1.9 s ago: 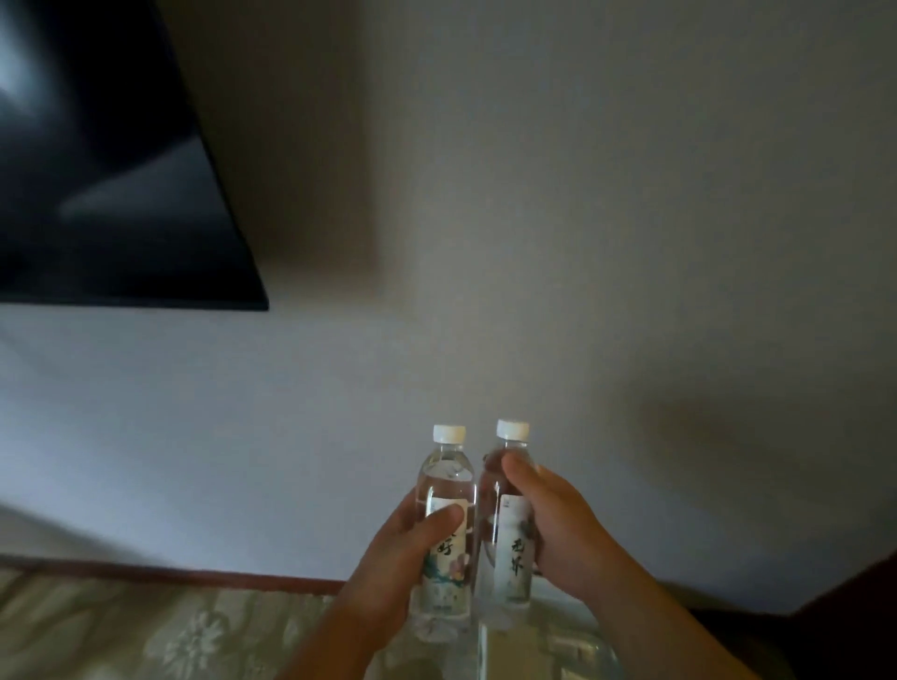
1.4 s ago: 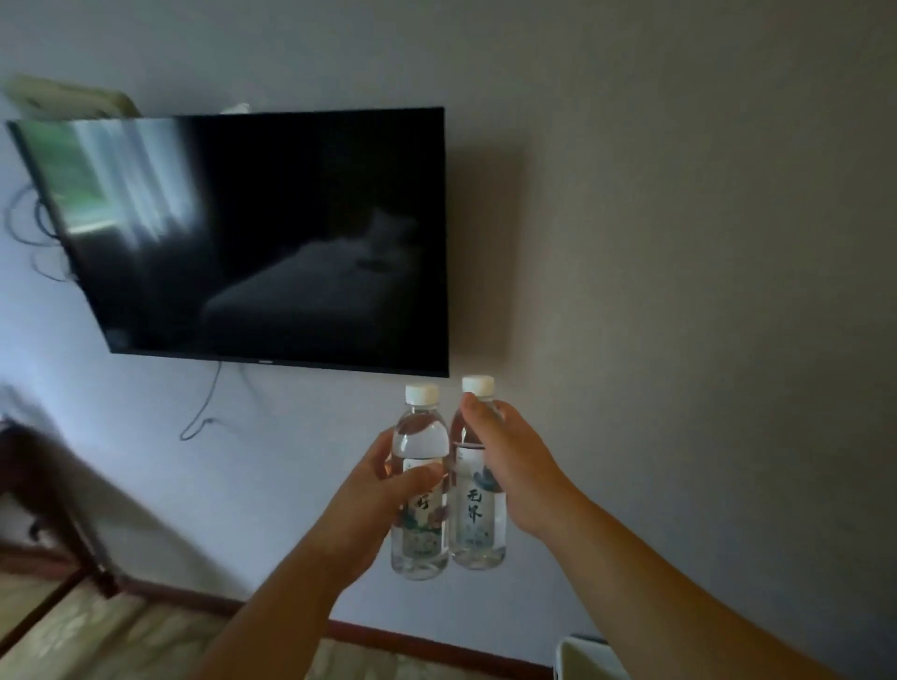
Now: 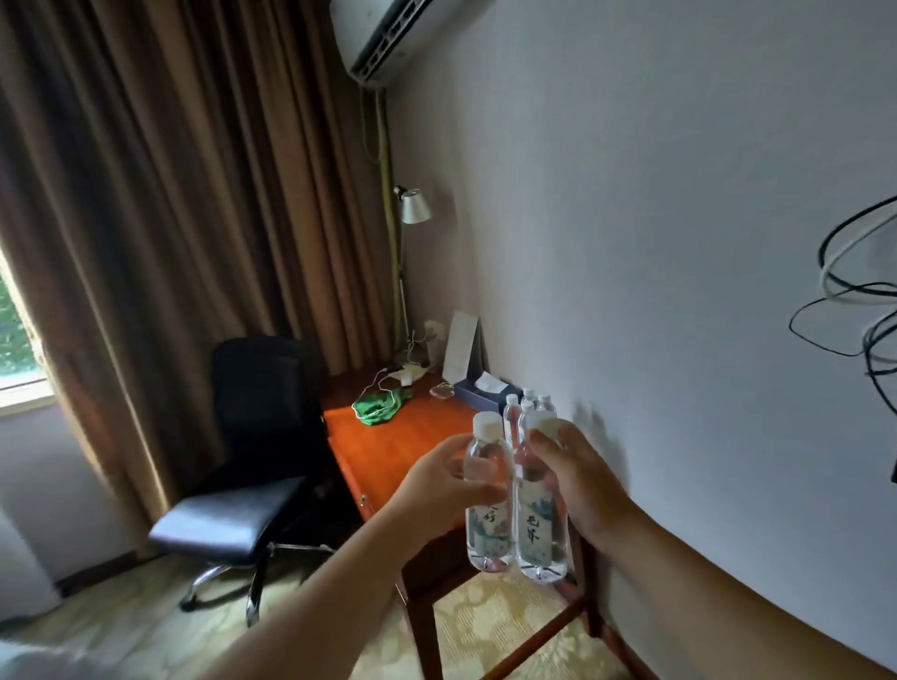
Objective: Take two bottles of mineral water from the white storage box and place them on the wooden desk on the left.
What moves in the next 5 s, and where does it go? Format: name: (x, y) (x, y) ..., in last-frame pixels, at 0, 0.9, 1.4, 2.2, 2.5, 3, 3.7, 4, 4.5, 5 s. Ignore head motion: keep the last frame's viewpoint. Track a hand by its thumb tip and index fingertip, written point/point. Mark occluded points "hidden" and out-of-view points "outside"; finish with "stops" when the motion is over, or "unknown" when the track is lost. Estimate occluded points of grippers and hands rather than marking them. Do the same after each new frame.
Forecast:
clear water bottle with white cap: (488, 494) (450, 386) (484, 399) (484, 411) (488, 406) (488, 406) hidden hidden hidden hidden
clear water bottle with white cap: (541, 498) (483, 411) (511, 426) (505, 433) (507, 430) (507, 430) hidden hidden hidden hidden
left hand: (504, 496)/(485, 441) (465, 408)/(473, 386) (494, 424)/(499, 404) (480, 449)/(495, 419) (486, 444)/(484, 452) (627, 469)/(622, 475) unknown
right hand: (527, 430)/(519, 435) (475, 386)/(490, 380) (504, 410)/(514, 406) (497, 417)/(513, 410) (504, 405)/(519, 406) (640, 469)/(643, 480) unknown

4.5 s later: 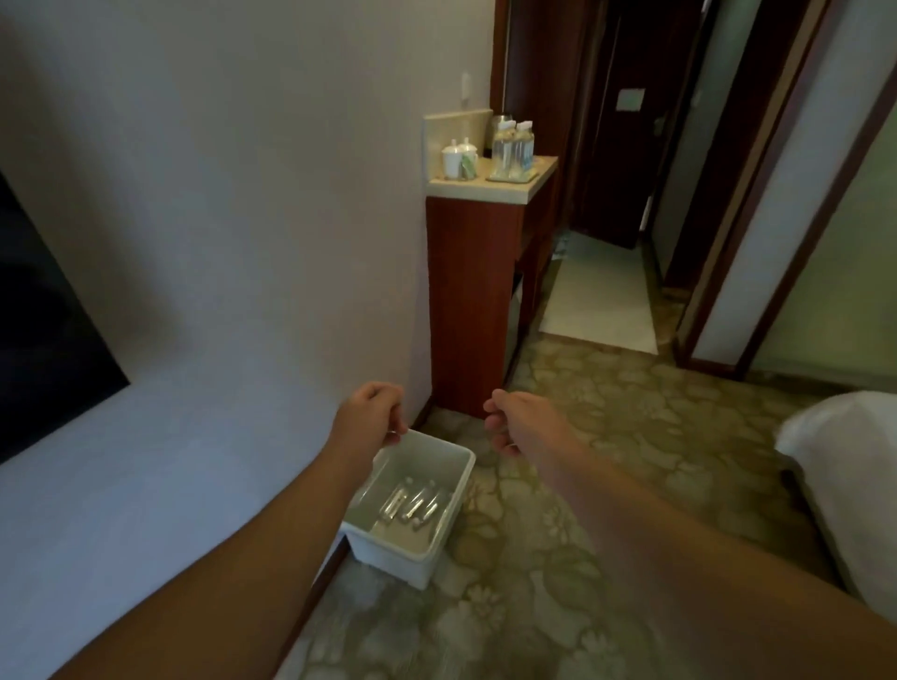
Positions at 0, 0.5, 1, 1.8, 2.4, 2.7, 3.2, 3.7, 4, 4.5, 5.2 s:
clear water bottle with white cap: hidden (445, 517) (445, 517) (445, 517) (446, 509) (435, 519) (372, 446) (283, 356) (258, 381) hidden hidden
clear water bottle with white cap: (426, 513) (426, 513) (426, 513) (426, 513) (431, 509) (428, 492) (387, 423) (307, 344) (281, 357) hidden hidden
left hand: (396, 397)/(401, 405) (415, 323)/(420, 326) (387, 340)/(390, 340) (395, 485)/(398, 484) (449, 518)/(433, 513) (439, 524)/(427, 522) (382, 447)/(375, 446) (299, 348)/(267, 356) (282, 356)/(231, 387) unknown
right hand: (496, 394)/(484, 411) (465, 316)/(460, 328) (411, 337)/(408, 345) (402, 484)/(406, 488) (438, 510)/(426, 507) (416, 489)/(418, 494) (377, 414)/(374, 429) (299, 333)/(279, 354) (266, 326)/(243, 361) unknown

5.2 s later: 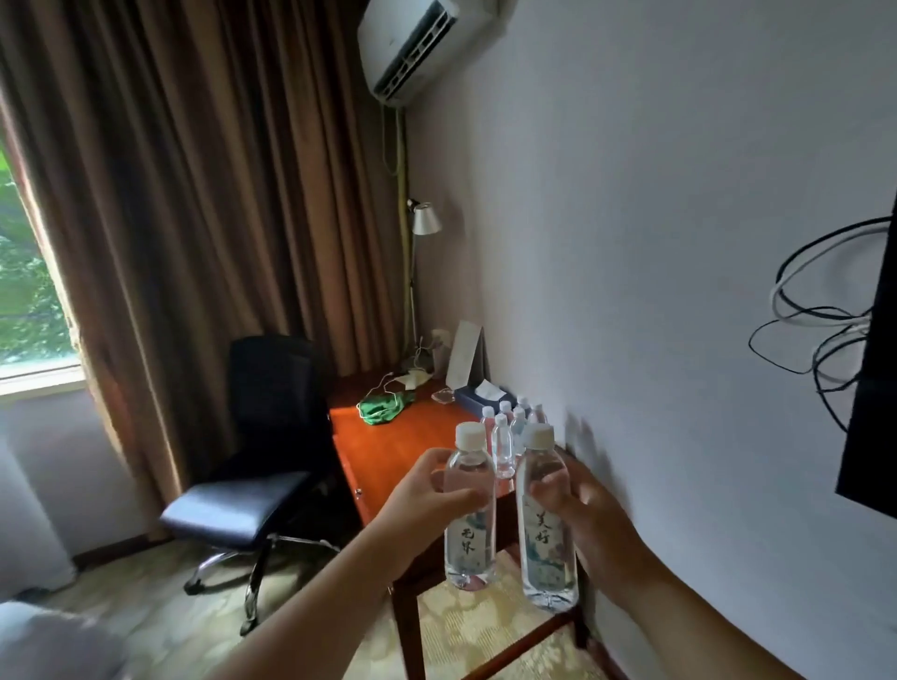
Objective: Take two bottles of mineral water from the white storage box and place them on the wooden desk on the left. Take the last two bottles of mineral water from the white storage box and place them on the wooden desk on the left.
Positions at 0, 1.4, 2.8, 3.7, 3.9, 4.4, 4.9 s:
clear water bottle with white cap: (469, 508) (460, 422) (457, 418) hidden hidden hidden hidden
clear water bottle with white cap: (545, 519) (474, 432) (469, 427) hidden hidden hidden hidden
left hand: (485, 498)/(467, 458) (466, 431)/(472, 421) (496, 457)/(492, 459) unknown
right hand: (530, 480)/(521, 462) (465, 430)/(482, 429) (537, 458)/(544, 456) unknown

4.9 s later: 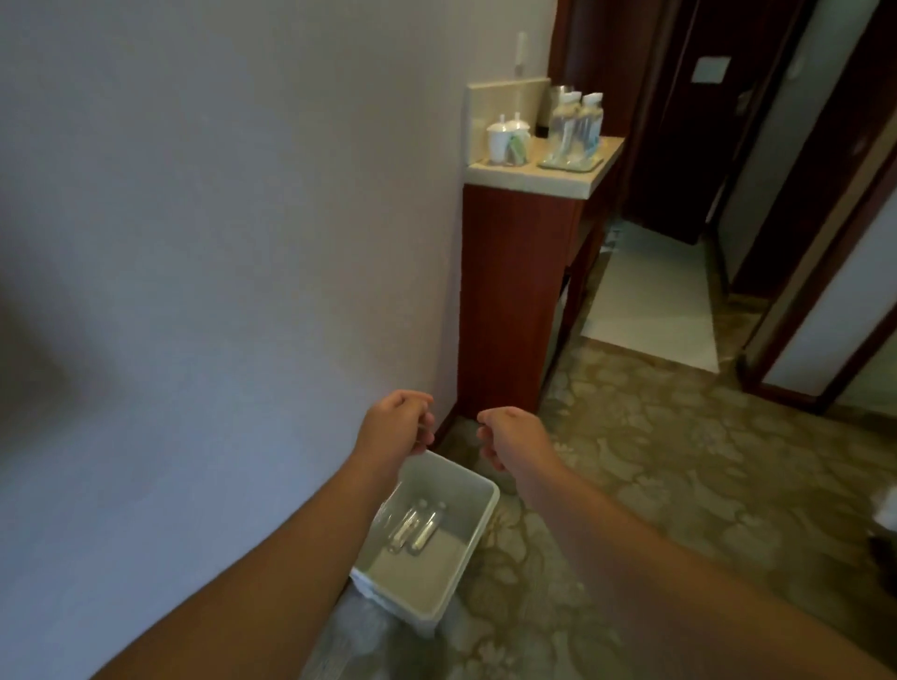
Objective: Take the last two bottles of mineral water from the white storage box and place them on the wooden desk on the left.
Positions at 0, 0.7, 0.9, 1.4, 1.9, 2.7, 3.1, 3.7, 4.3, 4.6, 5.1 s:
clear water bottle with white cap: (405, 526) (405, 526) (405, 526) (413, 516) (412, 538) (381, 453) (335, 386) (34, 503) hidden hidden hidden
clear water bottle with white cap: (426, 530) (426, 530) (426, 530) (425, 527) (428, 525) (408, 436) (367, 356) (134, 421) hidden hidden hidden
left hand: (418, 408)/(433, 406) (405, 435)/(413, 427) (408, 465)/(415, 459) (410, 516)/(409, 514) (419, 527)/(413, 530) (388, 428)/(385, 434) (345, 353)/(336, 355) (72, 419)/outside unknown
right hand: (483, 419)/(476, 424) (423, 434)/(418, 435) (423, 467)/(419, 469) (422, 514)/(428, 523) (418, 517)/(427, 525) (398, 430)/(394, 438) (356, 347)/(346, 363) (74, 416)/(33, 395) unknown

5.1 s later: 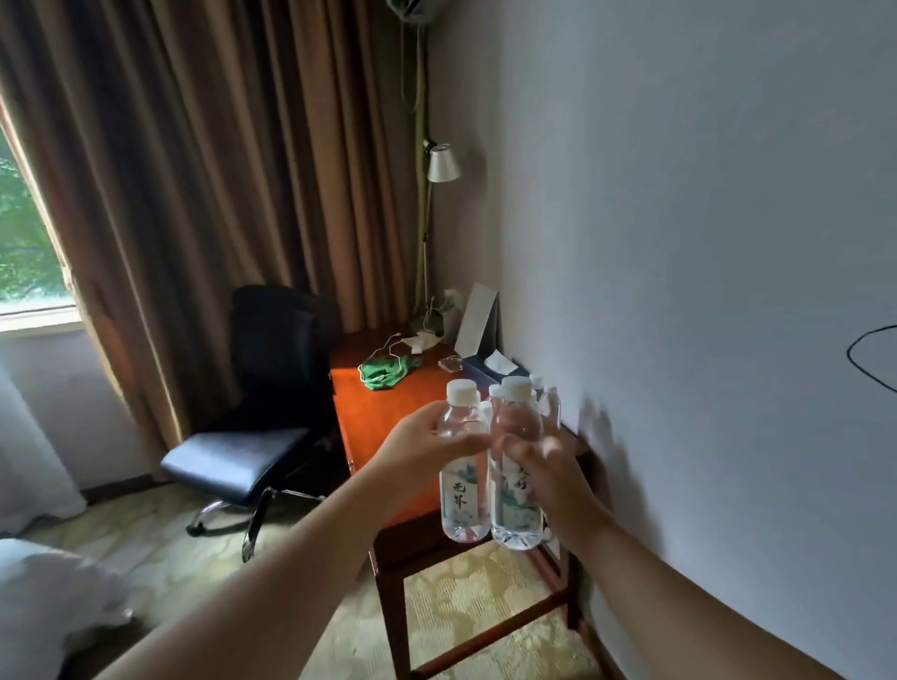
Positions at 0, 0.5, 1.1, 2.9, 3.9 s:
clear water bottle with white cap: (464, 461) (409, 408) (441, 416) hidden (464, 435)
clear water bottle with white cap: (516, 464) (427, 401) (453, 419) (466, 422) (466, 422)
left hand: (491, 441)/(476, 420) (418, 393)/(415, 375) (445, 407)/(451, 391) (472, 380)/(471, 378) (502, 378)/(515, 401)
right hand: (497, 437)/(495, 416) (414, 393)/(433, 378) (443, 414)/(460, 406) (480, 390)/(483, 399) (537, 415)/(532, 431)

